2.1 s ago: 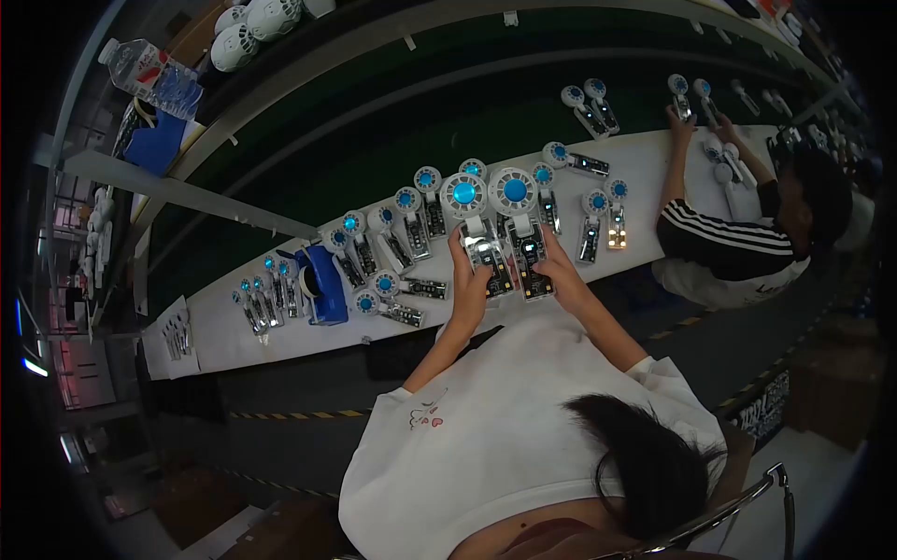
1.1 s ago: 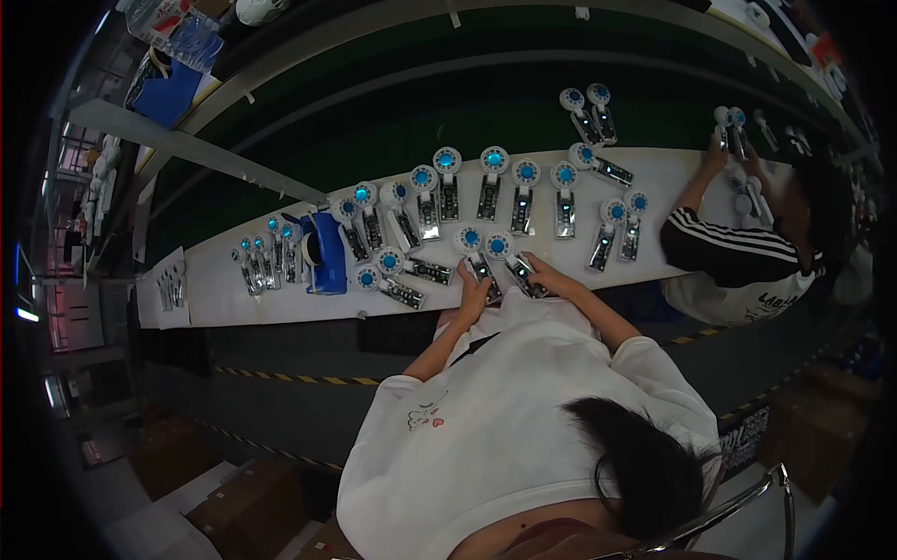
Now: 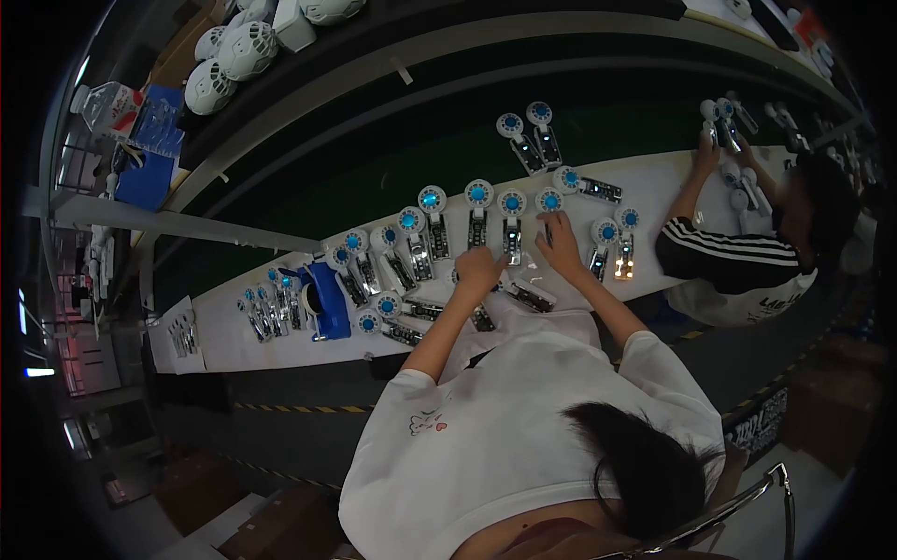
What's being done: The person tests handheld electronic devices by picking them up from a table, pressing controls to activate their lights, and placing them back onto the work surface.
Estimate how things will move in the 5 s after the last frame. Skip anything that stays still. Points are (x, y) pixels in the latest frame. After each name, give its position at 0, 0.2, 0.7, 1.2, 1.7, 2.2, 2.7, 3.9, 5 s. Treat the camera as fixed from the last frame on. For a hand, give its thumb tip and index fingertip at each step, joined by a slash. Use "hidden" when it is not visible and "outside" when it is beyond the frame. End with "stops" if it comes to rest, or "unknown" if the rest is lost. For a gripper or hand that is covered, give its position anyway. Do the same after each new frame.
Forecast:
white handheld fan with blue hub: (520, 143) (520, 143) (496, 129) (477, 140) (458, 240) (471, 265) (471, 277) (454, 261) (418, 221)
white handheld fan with blue hub: (544, 133) (544, 133) (521, 120) (525, 134) (513, 233) (520, 263) (529, 279) (511, 250) (454, 206)
left hand: (506, 260)/(485, 259) (526, 196)/(507, 180) (516, 160)/(492, 161) (485, 208)/(485, 194) (479, 265)/(481, 238) (479, 273)/(477, 245) (481, 282)/(474, 247) (467, 284)/(468, 264) (435, 239)/(414, 234)
right hand: (540, 237)/(541, 218) (536, 164)/(542, 152) (512, 155)/(530, 145) (529, 199)/(519, 186) (533, 257)/(525, 227) (535, 269)/(534, 234) (539, 279)/(533, 242) (521, 274)/(511, 249) (441, 230)/(468, 210)

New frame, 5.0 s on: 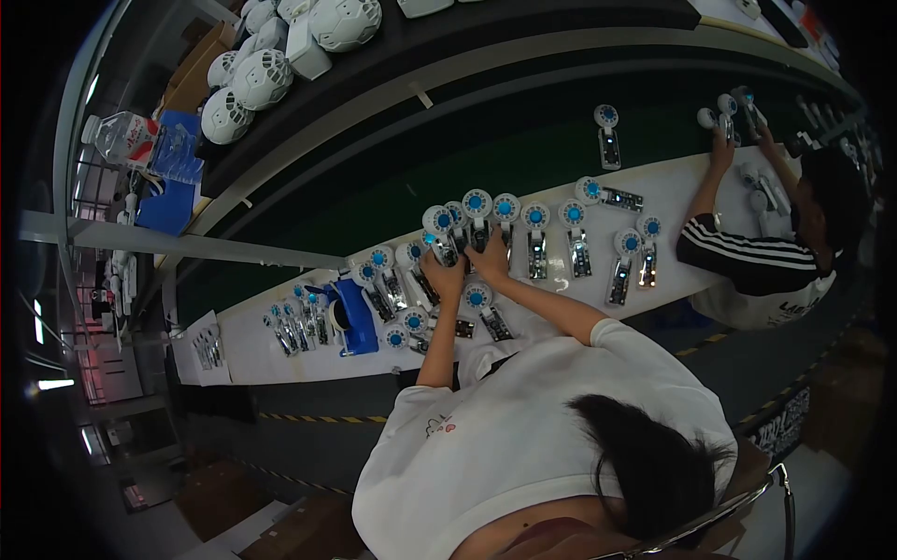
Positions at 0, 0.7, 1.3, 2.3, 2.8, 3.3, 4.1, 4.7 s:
white handheld fan with blue hub: (537, 238) (537, 238) (539, 236) (518, 225) (515, 253) (506, 266) stops
white handheld fan with blue hub: (607, 136) (607, 136) (607, 136) (546, 143) (552, 222) (549, 261) (546, 276) (552, 274)
left hand: (460, 255)/(439, 250) (463, 255)/(424, 244) (552, 238)/(536, 225) (539, 248)/(516, 237) (517, 275)/(510, 242) (514, 291)/(499, 251) (515, 298)/(498, 255) (517, 299)/(501, 253)
right hand: (466, 245)/(492, 225) (517, 247)/(524, 239) (567, 235)/(584, 221) (546, 194)/(552, 176) (567, 264)/(558, 237) (564, 285)/(559, 253) stops

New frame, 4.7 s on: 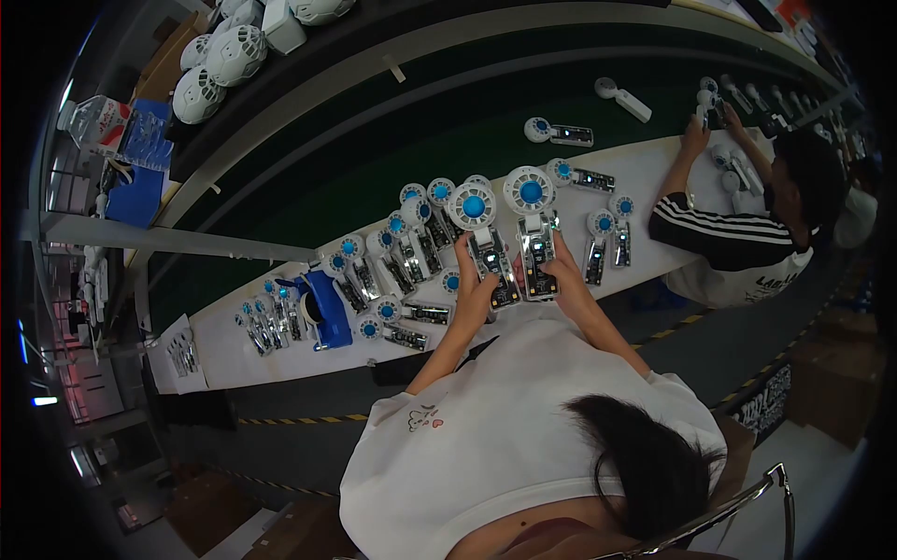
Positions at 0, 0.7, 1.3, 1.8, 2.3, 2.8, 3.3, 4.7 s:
white handheld fan with blue hub: (484, 242) (499, 220) (500, 209) stops
white handheld fan with blue hub: (534, 231) (530, 223) (527, 212) (527, 207) (537, 208) stops
white handheld fan with blue hub: (558, 133) (558, 133) (558, 133) (558, 133) (474, 114) (453, 120) (499, 27) (536, 266)
white handheld fan with blue hub: (622, 98) (622, 98) (622, 98) (622, 98) (547, 85) (534, 78) (548, 70) (555, 242)
left hand: (493, 277)/(475, 231) (511, 242)/(488, 217) (516, 233)/(488, 205) (511, 226)/(491, 196) (493, 159)/(472, 175) (463, 148)/(442, 171) (490, 162)/(471, 151) (483, 272)/(476, 240)
right hand: (544, 265)/(532, 227) (535, 247)/(533, 223) (528, 236)/(530, 215) (523, 233)/(539, 214) (558, 128)/(563, 115) (542, 117)/(549, 111) (556, 167)/(537, 150) (546, 273)/(533, 237)

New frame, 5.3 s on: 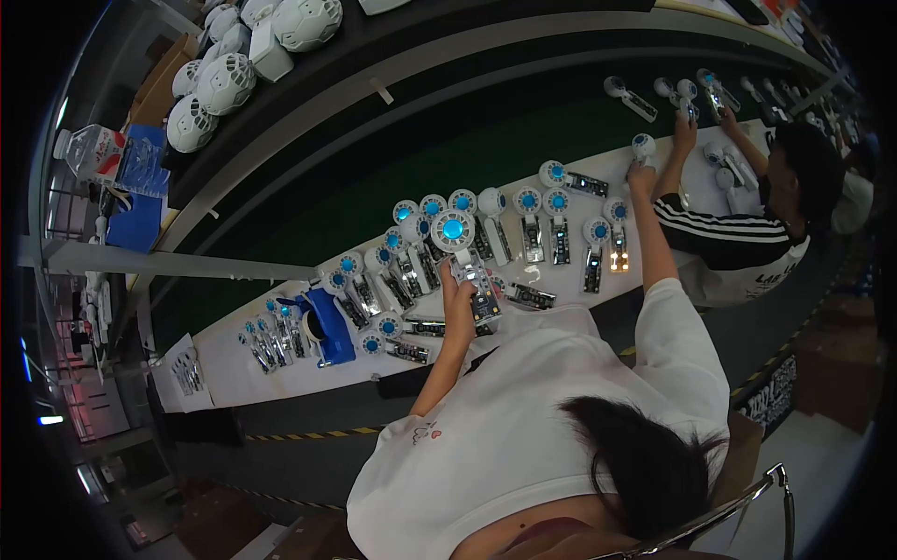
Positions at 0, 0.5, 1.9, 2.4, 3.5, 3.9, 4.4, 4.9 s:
white handheld fan with blue hub: (465, 262) (467, 256) (476, 252) (477, 249) (481, 241) (502, 241) (547, 227) (545, 218)
white handheld fan with blue hub: (558, 224) (558, 224) (520, 241) (523, 240) (534, 230) (545, 238) (573, 231) (570, 226)
left hand: (473, 288)/(463, 253) (472, 278)/(463, 251) (484, 283)/(462, 240) (486, 282)/(460, 234) (490, 283)/(463, 226) (510, 273)/(490, 228) (552, 246)/(537, 217) (556, 241)/(536, 204)
right hand: (634, 162)/(642, 170) (586, 179)/(594, 178) (532, 273)/(523, 239) (533, 275)/(524, 239) (546, 271)/(534, 226) (555, 272)/(546, 235) (574, 252)/(577, 235) (569, 245)/(573, 228)

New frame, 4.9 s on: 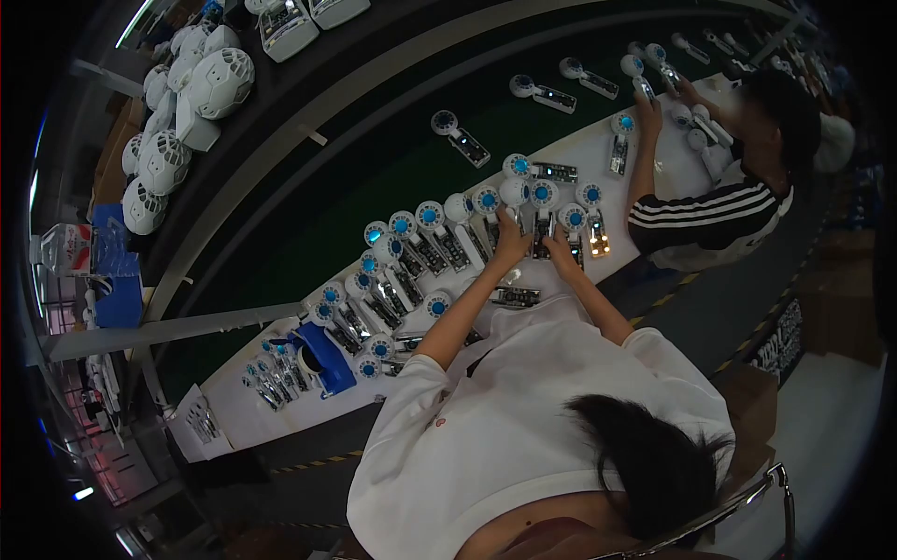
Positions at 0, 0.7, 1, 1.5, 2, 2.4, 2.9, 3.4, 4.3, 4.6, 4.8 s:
white handheld fan with blue hub: (460, 139) (460, 139) (420, 130) (400, 139) (451, 165) (458, 263) (443, 299) (430, 320) (458, 286) (450, 279) (438, 276)
white handheld fan with blue hub: (541, 94) (541, 94) (541, 94) (455, 61) (501, 157) (503, 252) (479, 314) (469, 362) (492, 287) (483, 270) (470, 264)
left hand: (530, 236)/(504, 202) (492, 195)/(473, 170) (447, 167)/(412, 168) (431, 171)/(406, 175) (474, 241)/(471, 213) (477, 281)/(458, 241) (467, 295)/(451, 261) (460, 309)/(431, 263) (474, 303)/(461, 271) (464, 297)/(449, 271) (453, 290)/(436, 266)
right hand: (544, 238)/(547, 219) (531, 225)/(549, 218) (520, 132)/(528, 124) (493, 140)/(498, 116) (530, 227)/(519, 202) (530, 267)/(519, 243) (517, 281)/(508, 254) (515, 292)/(502, 257) (520, 294)/(504, 263) (506, 284)/(492, 261) (490, 278)/(474, 257)

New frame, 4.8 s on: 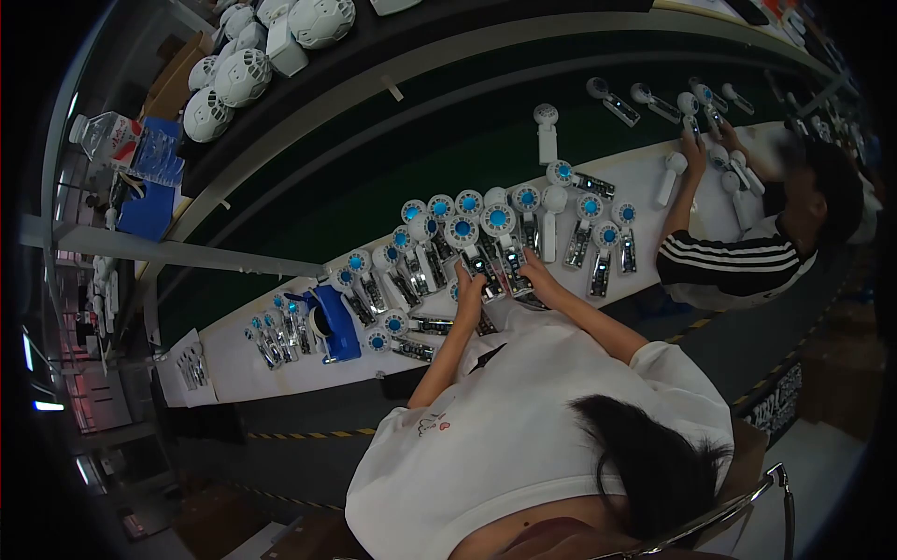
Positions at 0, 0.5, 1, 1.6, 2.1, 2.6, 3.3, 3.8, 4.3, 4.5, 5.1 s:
white handheld fan with blue hub: (495, 200) (495, 200) (495, 200) (495, 200) (495, 200) (495, 200) (495, 200) (493, 209) (466, 174) (448, 152) (423, 149)
white handheld fan with blue hub: (528, 220) (528, 220) (528, 220) (528, 220) (528, 220) (528, 220) (528, 220) (523, 211) (497, 176) (482, 157) (459, 164)
white handheld fan with blue hub: (472, 256) (452, 227) (460, 225) (464, 240) (456, 242) (456, 242) (456, 242) (456, 242) (456, 242) (456, 242) (409, 230)
white handheld fan with blue hub: (507, 248) (492, 218) (485, 220) (492, 234) (491, 238) (491, 238) (491, 238) (486, 238) (460, 207) (441, 182) (412, 177)
white handheld fan with blue hub: (547, 133) (547, 133) (547, 133) (547, 133) (547, 133) (453, 135) (402, 149) (388, 252) (370, 217) (351, 192) (337, 186)
white handheld fan with blue hub: (471, 211) (471, 211) (471, 211) (471, 211) (471, 211) (471, 211) (471, 211) (469, 207) (447, 181) (429, 161) (402, 161)
left hand: (481, 276)/(469, 251) (468, 246)/(440, 226) (479, 242)/(445, 219) (482, 246)/(447, 227) (477, 202)/(459, 181) (461, 175)/(432, 159) (405, 210)/(421, 203) (439, 298)/(398, 284) (425, 268)/(386, 261) (409, 238)/(371, 236) (385, 229)/(351, 228)
right hand: (519, 271)/(507, 250) (498, 244)/(499, 220) (493, 245)/(506, 217) (502, 254)/(513, 222) (603, 228)/(614, 214) (585, 195)/(588, 177) (507, 275)/(501, 240) (505, 286)/(484, 255) (480, 246)/(451, 221) (456, 221)/(432, 194) (421, 255)/(417, 223)

